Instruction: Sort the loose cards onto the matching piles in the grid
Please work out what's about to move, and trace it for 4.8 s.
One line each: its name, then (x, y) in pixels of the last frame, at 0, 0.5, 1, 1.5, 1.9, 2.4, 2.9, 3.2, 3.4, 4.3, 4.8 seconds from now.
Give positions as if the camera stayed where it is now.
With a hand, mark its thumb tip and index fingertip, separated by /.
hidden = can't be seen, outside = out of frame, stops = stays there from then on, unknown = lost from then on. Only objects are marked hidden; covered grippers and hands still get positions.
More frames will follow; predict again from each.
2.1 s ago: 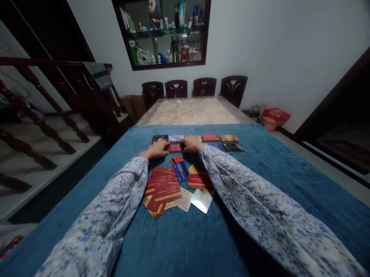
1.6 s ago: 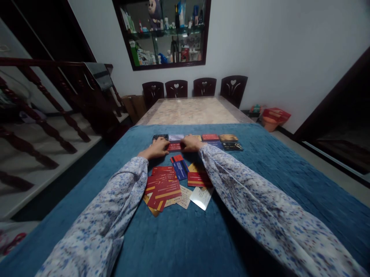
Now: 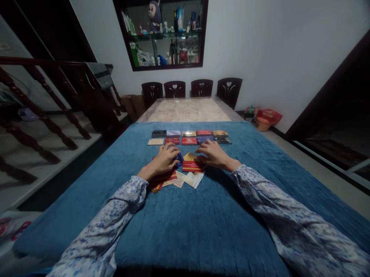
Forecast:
red card with gold stripe: (193, 166) (193, 166) (191, 166) (192, 165) (192, 164) (191, 159) (192, 157) stops
left hand: (178, 161)/(182, 156) (185, 171)/(187, 164) (184, 171)/(186, 167) (186, 170)/(187, 169) (184, 163)/(188, 165) (182, 158)/(190, 157) (182, 158)/(190, 152) (182, 159)/(191, 153) (183, 160)/(190, 151) (185, 162)/(189, 149) (185, 163)/(189, 151)
right hand: (198, 157)/(195, 154) (198, 171)/(197, 164) (198, 173)/(197, 167) (199, 169)/(199, 169) (200, 163)/(199, 165) (200, 156)/(196, 156) (202, 157)/(196, 152) (202, 158)/(196, 152) (202, 160)/(195, 152) stops

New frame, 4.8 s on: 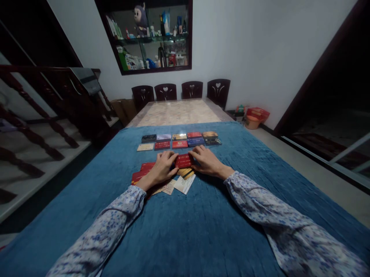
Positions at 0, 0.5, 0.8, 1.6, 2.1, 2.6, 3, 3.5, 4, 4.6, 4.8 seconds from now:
red card with gold stripe: (183, 161) (185, 160) (187, 156) (193, 136) stops
left hand: (176, 168)/(180, 156) (177, 167)/(181, 156) (179, 162)/(182, 152) (187, 143)/(186, 139) (189, 137)/(188, 136) (188, 137)/(187, 136) (188, 138)/(188, 138) (189, 138)/(189, 138) (190, 137)/(189, 137) (184, 136)/(185, 139) (183, 139)/(183, 142)
right hand: (192, 165)/(188, 154) (193, 164)/(189, 155) (195, 160)/(191, 151) (201, 140)/(199, 137) (202, 136)/(200, 134) (199, 137)/(199, 135) (200, 137)/(199, 136) (200, 137)/(197, 136) (200, 137)/(198, 136) (201, 132)/(197, 132) (200, 134)/(197, 135)

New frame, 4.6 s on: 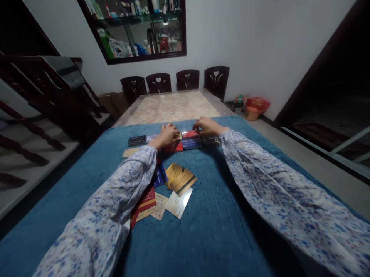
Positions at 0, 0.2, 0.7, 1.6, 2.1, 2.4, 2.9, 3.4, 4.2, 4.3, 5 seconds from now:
gold card with black stripe: (182, 181) (182, 181) (182, 181) (182, 181) (181, 180) (181, 179) (181, 179) (181, 177) (180, 172) (180, 173) (180, 169)
left hand: (178, 137)/(179, 139) (177, 141)/(178, 143) (172, 149)/(174, 152) (176, 181)/(175, 182) (181, 196)/(176, 189) (181, 195)/(176, 189) (182, 192)/(176, 189) (178, 189)/(177, 189) (172, 177)/(177, 176) (171, 177)/(178, 174) (171, 176)/(177, 163)
right hand: (198, 131)/(193, 131) (196, 133)/(193, 135) (195, 148)/(193, 150) (192, 177)/(185, 173) (194, 180)/(182, 175) (194, 180)/(182, 174) (193, 179)/(184, 175) (193, 178)/(185, 176) (192, 166)/(187, 168) (192, 165)/(187, 168) (191, 166)/(186, 162)

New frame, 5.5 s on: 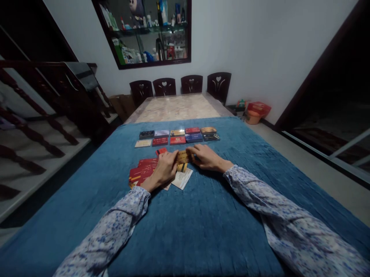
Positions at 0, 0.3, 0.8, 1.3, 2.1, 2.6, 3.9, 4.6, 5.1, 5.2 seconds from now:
gold card with black stripe: (183, 157) (183, 157) (184, 157) (187, 155) (201, 142) (207, 134) (208, 128) stops
left hand: (175, 163)/(179, 152) (177, 164)/(179, 152) (177, 164)/(179, 154) (181, 163)/(182, 155) (193, 149)/(193, 144) (199, 139)/(201, 135) (203, 132)/(201, 132) stops
right hand: (193, 160)/(186, 150) (192, 160)/(186, 150) (193, 160)/(187, 151) (196, 158)/(191, 153) (210, 146)/(205, 143) (216, 138)/(213, 136) (214, 132)/(211, 129) stops

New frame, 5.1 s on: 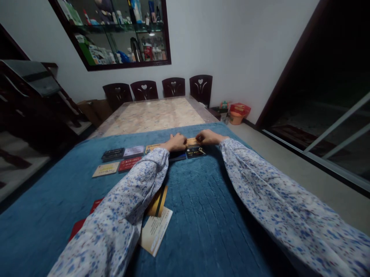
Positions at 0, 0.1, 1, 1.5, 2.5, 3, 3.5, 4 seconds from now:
left hand: (185, 146)/(185, 147) (185, 146)/(185, 147) (182, 143)/(183, 143) (169, 150)/(170, 152) (143, 187)/(145, 190) (158, 208)/(152, 204) (165, 213)/(160, 203) (171, 209)/(162, 204)
right hand: (200, 144)/(196, 143) (200, 144)/(196, 143) (202, 142)/(198, 141) (199, 151)/(196, 153) (172, 179)/(165, 181) (173, 192)/(153, 188) (173, 195)/(161, 188) (175, 195)/(166, 187)

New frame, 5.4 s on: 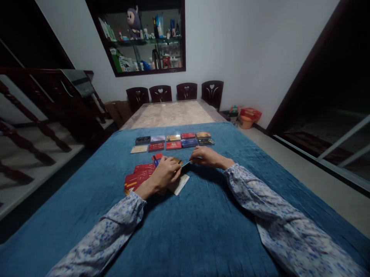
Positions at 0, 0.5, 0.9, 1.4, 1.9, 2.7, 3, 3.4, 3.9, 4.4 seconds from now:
gold card with black stripe: (183, 165) (184, 163) (187, 160) (188, 163) (188, 163) (188, 163) (189, 162) (191, 158) (196, 150) (202, 141)
left hand: (181, 168)/(179, 174) (176, 162)/(179, 163) (179, 159)/(181, 161) (180, 162)/(180, 164) (183, 169)/(179, 167) (182, 169)/(180, 164) (183, 168)/(181, 163) (184, 165)/(183, 158) (190, 156)/(189, 151) (195, 147)/(194, 143)
right hand: (192, 161)/(189, 163) (194, 156)/(189, 158) (194, 155)/(191, 156) (196, 159)/(193, 159) (198, 169)/(193, 160) (197, 168)/(194, 160) (197, 167)/(195, 160) (200, 163)/(197, 156) (205, 154)/(202, 149) (210, 145)/(207, 143)

